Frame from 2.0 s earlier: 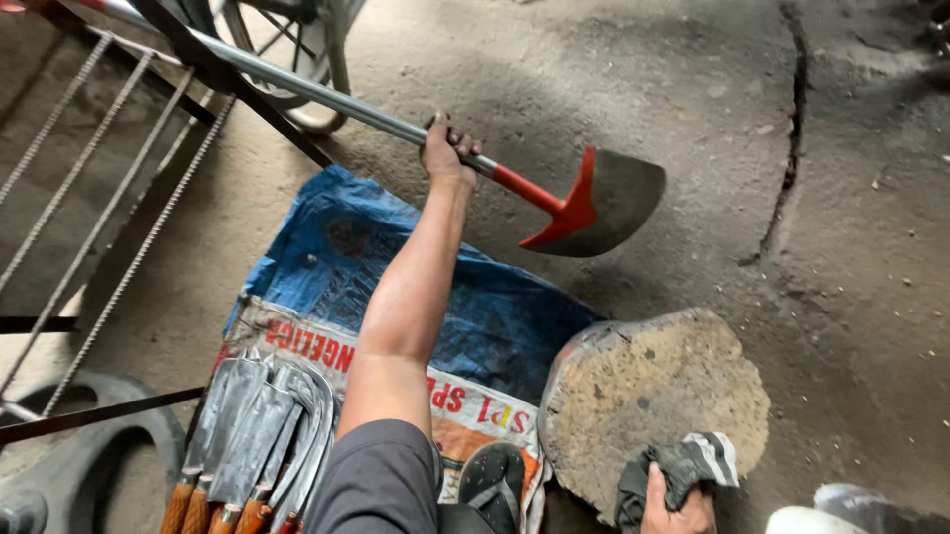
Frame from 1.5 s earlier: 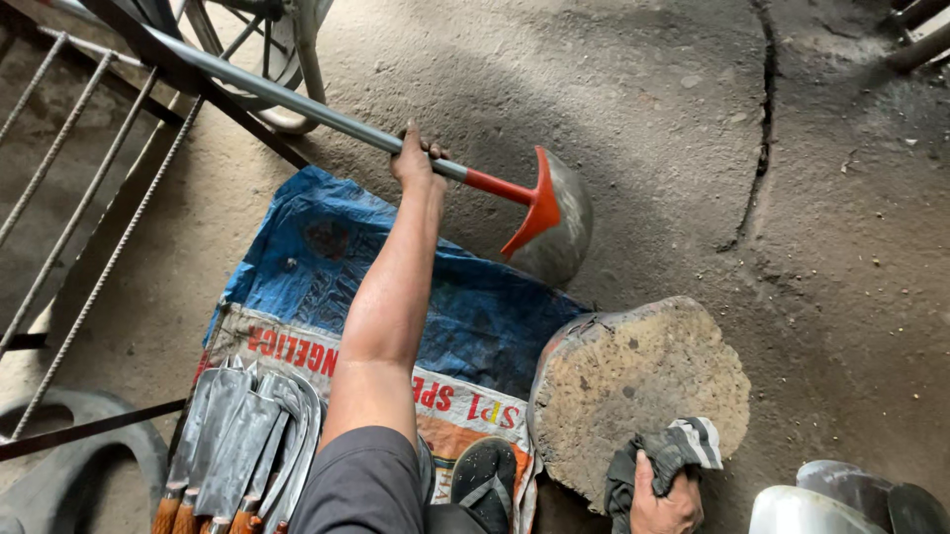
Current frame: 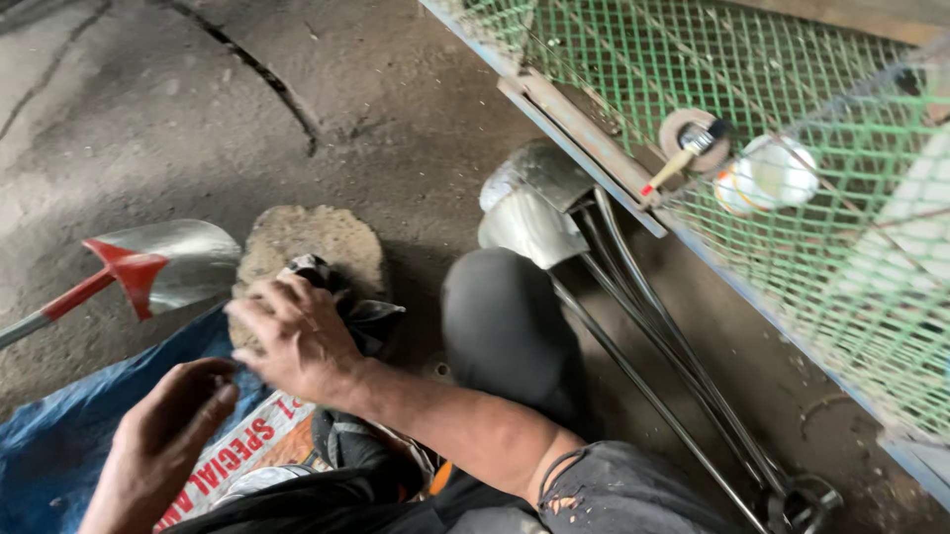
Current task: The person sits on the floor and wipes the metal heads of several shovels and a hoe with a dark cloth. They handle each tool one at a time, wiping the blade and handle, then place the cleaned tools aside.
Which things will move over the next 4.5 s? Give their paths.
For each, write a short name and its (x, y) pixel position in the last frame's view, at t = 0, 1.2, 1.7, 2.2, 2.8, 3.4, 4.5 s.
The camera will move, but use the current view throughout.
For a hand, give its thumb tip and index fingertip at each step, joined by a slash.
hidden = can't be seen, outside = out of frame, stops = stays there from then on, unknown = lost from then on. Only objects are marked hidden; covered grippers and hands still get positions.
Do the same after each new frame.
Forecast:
all-steel shovel: (572, 300) (591, 305) (544, 257) (291, 249) (92, 417) (76, 367) (147, 377)
dark cloth: (341, 304) (341, 304) (341, 304) (341, 304) (341, 304) (358, 300) (327, 263)
left hand: (230, 395)/(234, 373) (250, 368)/(254, 352) (240, 372)/(224, 351) (196, 337)/(171, 322) (41, 247)/outside (46, 228)/(76, 249) (70, 251)/(122, 268)
right hand: (230, 354)/(226, 303) (608, 347)/(615, 350) (591, 322)/(594, 284) (385, 234)/(360, 203) (102, 265)/(48, 252) (370, 350)/(367, 289) (344, 273)/(340, 236)

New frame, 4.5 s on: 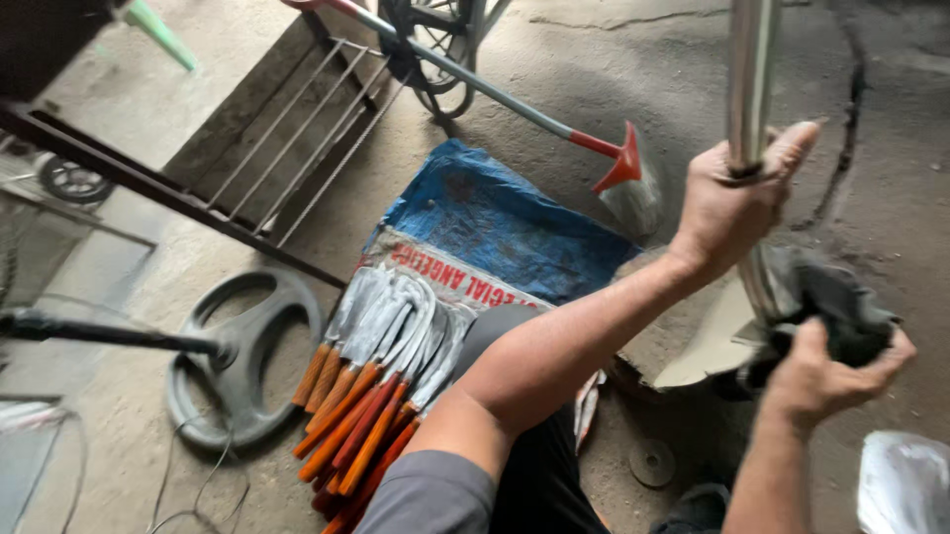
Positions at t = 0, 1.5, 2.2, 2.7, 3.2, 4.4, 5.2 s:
all-steel shovel: (754, 274) (758, 224) (750, 208) (758, 232) (762, 235) (713, 208) (799, 276)
dark cloth: (824, 319) (715, 329) (785, 306) (762, 312) (700, 327) (672, 323) (862, 337)
left hand: (806, 136)/(794, 177) (746, 74)/(717, 126) (740, 80)/(732, 114) (749, 79)/(720, 121) (775, 81)/(739, 122) (683, 25)/(685, 66) (818, 159)/(785, 186)
right hand: (804, 332)/(855, 315) (727, 326)/(735, 322) (744, 334)/(793, 334) (776, 323)/(788, 311) (707, 319)/(718, 315) (688, 328)/(690, 328) (896, 344)/(920, 319)

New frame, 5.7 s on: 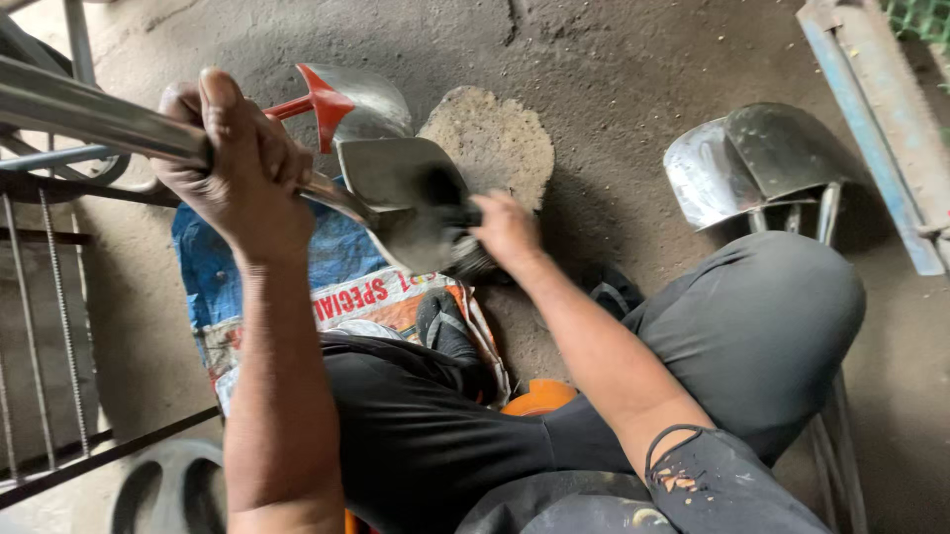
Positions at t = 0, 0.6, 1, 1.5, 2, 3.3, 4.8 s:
all-steel shovel: (338, 199) (333, 203) (322, 211) (314, 208) (321, 209) (340, 215) (331, 191)
dark cloth: (457, 220) (416, 185) (445, 193) (458, 203) (428, 186) (427, 240) (474, 206)
left hand: (219, 97)/(236, 142) (228, 103)/(248, 144) (209, 100)/(226, 148) (223, 90)/(227, 145) (208, 115)/(223, 146) (239, 114)/(231, 117) (231, 159)/(233, 185)
right hand: (473, 235)/(475, 209) (419, 206)/(407, 175) (453, 197)/(447, 156) (461, 217)/(460, 192) (378, 196)/(379, 184) (423, 264)/(424, 239) (471, 224)/(473, 201)

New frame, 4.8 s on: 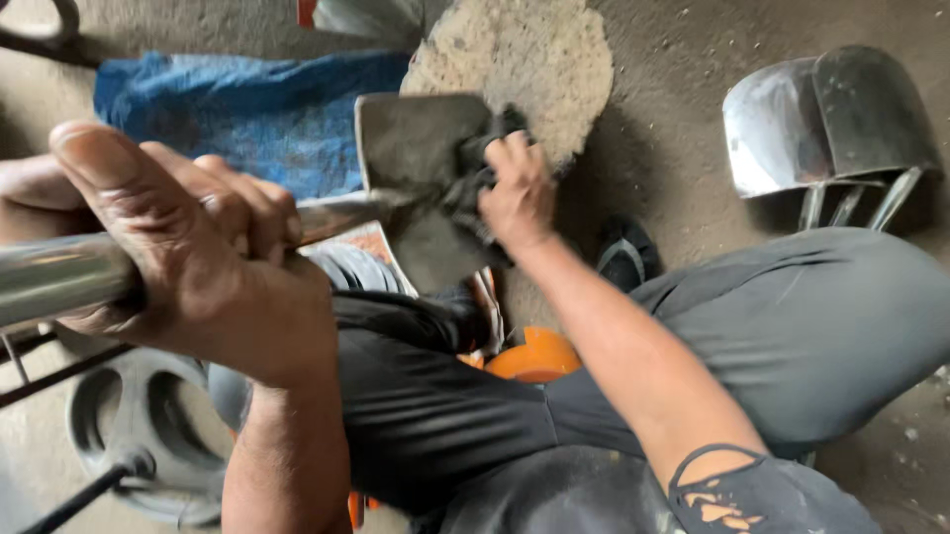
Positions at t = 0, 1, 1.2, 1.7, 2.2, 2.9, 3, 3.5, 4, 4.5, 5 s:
all-steel shovel: (338, 212) (377, 269) (375, 263) (368, 269) (337, 273) (338, 289) (341, 280) (342, 291) (319, 298) (314, 296) (355, 304)
dark cloth: (487, 171) (473, 161) (500, 104) (481, 213) (459, 236) (475, 110) (441, 88) (556, 175) (530, 187) (477, 128) (454, 148)
left hand: (159, 160)/(167, 198) (240, 423)/(266, 399) (252, 439)/(283, 408) (257, 440)/(287, 409) (250, 401)/(275, 385) (260, 423)/(276, 396) (273, 426)/(298, 406) (200, 393)/(252, 384) (168, 387)/(204, 378) (184, 397)/(209, 379) (176, 400)/(202, 391)
right hand: (480, 191)/(487, 165) (468, 214)/(463, 186) (493, 153)/(488, 128) (487, 240)/(493, 224) (468, 245)/(451, 227) (474, 103)/(475, 82) (448, 89)/(450, 64) (546, 162)/(546, 149) (532, 194)/(527, 173) (473, 122)/(464, 103) (444, 132)/(437, 117)

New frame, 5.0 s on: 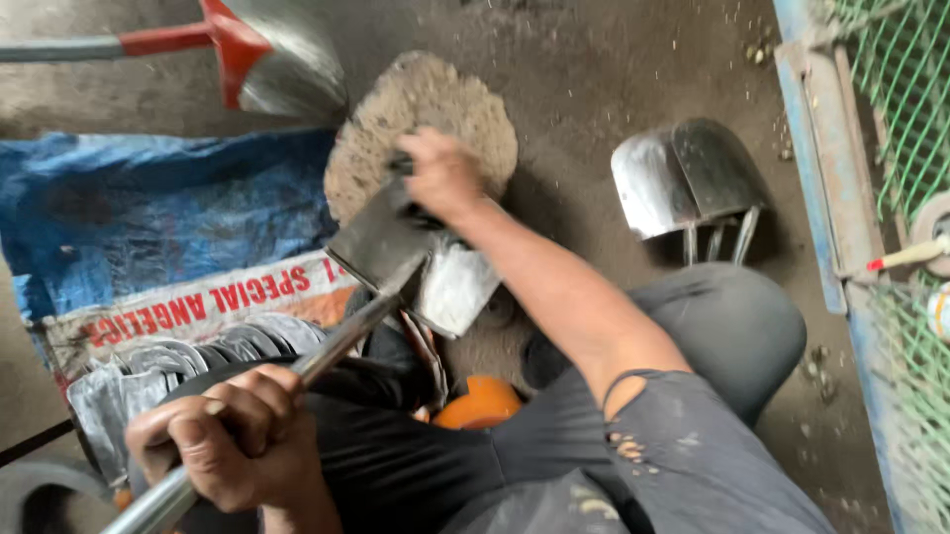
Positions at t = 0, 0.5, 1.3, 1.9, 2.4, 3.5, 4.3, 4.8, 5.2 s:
all-steel shovel: (356, 326) (347, 354) (326, 363) (331, 328) (348, 365) (346, 321) (371, 382) (351, 278) (355, 275)
dark cloth: (416, 185) (416, 286) (355, 223) (386, 198) (356, 191) (434, 166) (500, 207) (404, 210) (482, 176)
left hand: (183, 435)/(205, 425) (233, 426)/(252, 413) (269, 448)/(288, 429) (269, 440)/(286, 424) (299, 455)/(309, 437) (291, 427)/(299, 409) (304, 459)/(316, 438) (252, 259)/(273, 276) (244, 269)/(266, 276)
right hand: (406, 171)/(400, 158) (401, 292)/(401, 276) (345, 263)/(339, 237) (380, 190)/(385, 177) (360, 218)/(357, 205) (420, 181)/(430, 168) (490, 215)/(490, 194) (420, 254)/(413, 224) (488, 188)/(479, 164)

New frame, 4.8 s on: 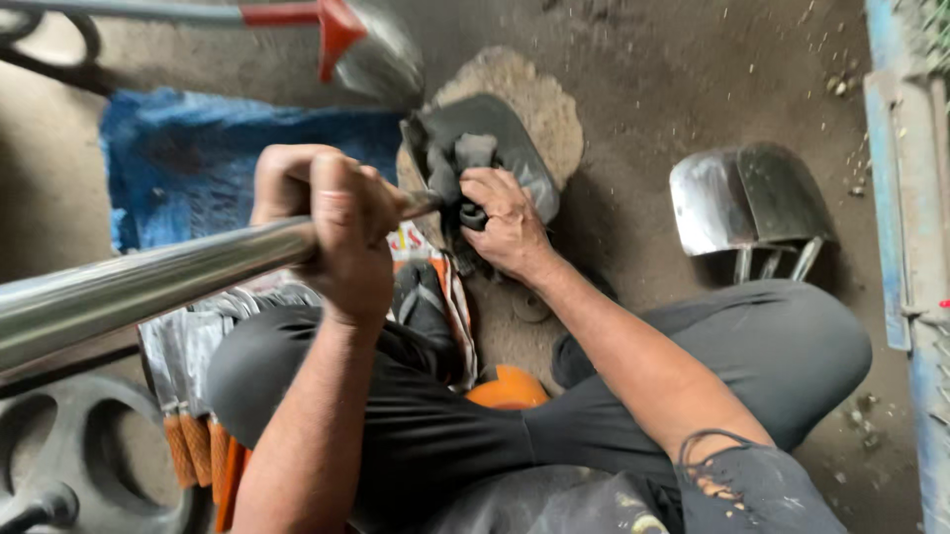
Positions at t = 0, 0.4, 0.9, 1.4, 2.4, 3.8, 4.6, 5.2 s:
all-steel shovel: (416, 203) (421, 197) (411, 179) (451, 166) (426, 184) (409, 148) (421, 165) (399, 168)
dark cloth: (460, 178) (538, 159) (507, 193) (486, 213) (477, 186) (460, 163) (473, 188) (445, 176)
left hand: (333, 167)/(347, 189) (328, 171)/(342, 185) (306, 101)/(321, 124) (396, 133)/(391, 152) (325, 125)/(338, 154) (257, 69)/(280, 110) (298, 108)/(317, 139) (261, 88)/(279, 123)
right hand: (469, 223)/(467, 192) (542, 171)/(537, 146) (492, 189)/(500, 173) (464, 219)/(460, 187) (474, 205)/(478, 188) (457, 187)/(461, 175) (451, 164)/(449, 152) (423, 192)/(421, 178)

